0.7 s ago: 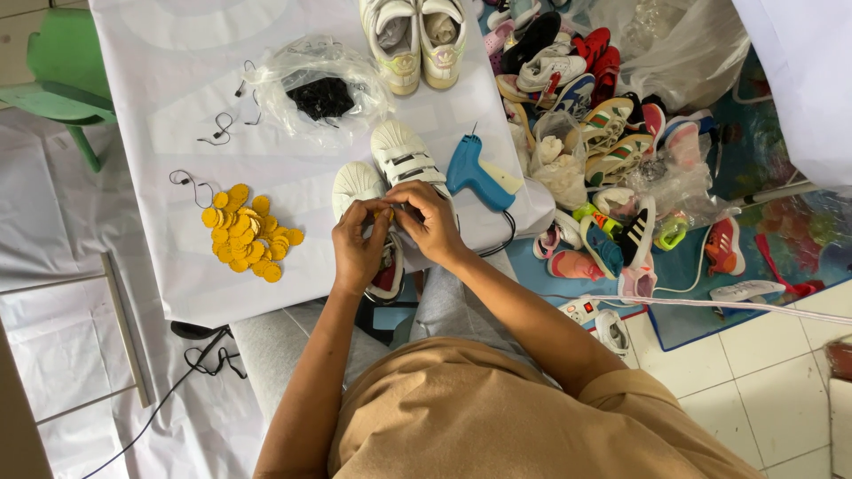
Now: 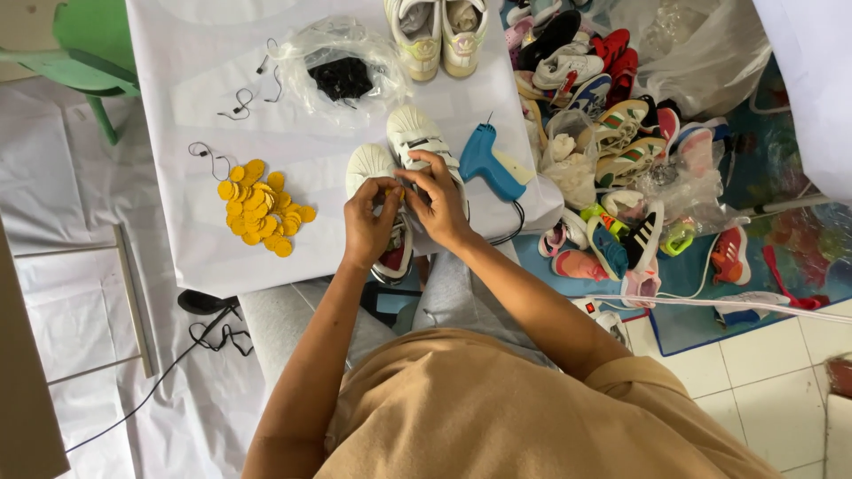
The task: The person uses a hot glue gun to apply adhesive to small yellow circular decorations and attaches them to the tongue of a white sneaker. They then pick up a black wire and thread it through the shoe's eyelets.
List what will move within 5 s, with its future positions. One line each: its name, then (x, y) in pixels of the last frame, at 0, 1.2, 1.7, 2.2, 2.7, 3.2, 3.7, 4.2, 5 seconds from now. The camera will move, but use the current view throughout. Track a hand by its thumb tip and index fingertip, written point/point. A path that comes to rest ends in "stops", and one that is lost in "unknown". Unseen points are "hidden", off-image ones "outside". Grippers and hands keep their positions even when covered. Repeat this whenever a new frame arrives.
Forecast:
right hand: (405, 184)/(395, 174) (429, 169)/(421, 172) (408, 186)/(399, 181) (406, 189)/(399, 176) (401, 191)/(400, 185) (401, 189)/(402, 189) (402, 198)/(403, 191) (404, 191)/(402, 190) (407, 194)/(406, 203)

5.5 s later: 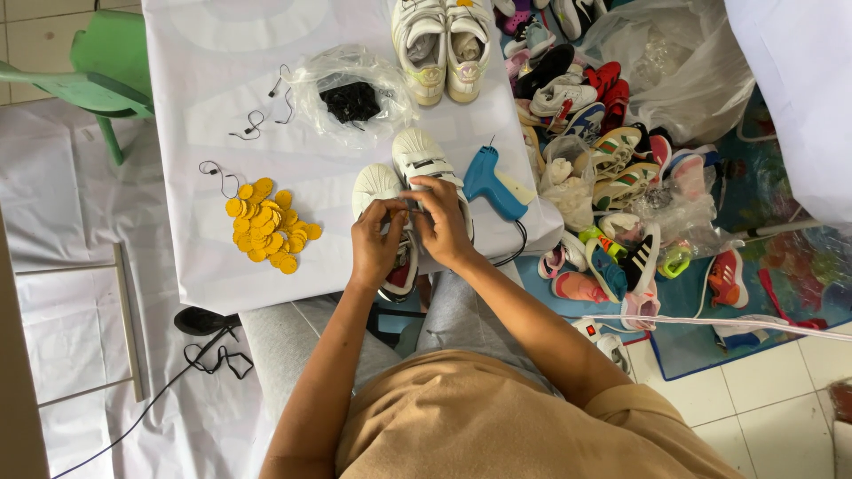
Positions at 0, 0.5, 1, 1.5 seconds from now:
right hand: (417, 207)/(402, 194) (409, 211)/(403, 207) (428, 193)/(421, 193) (429, 197)/(412, 207)

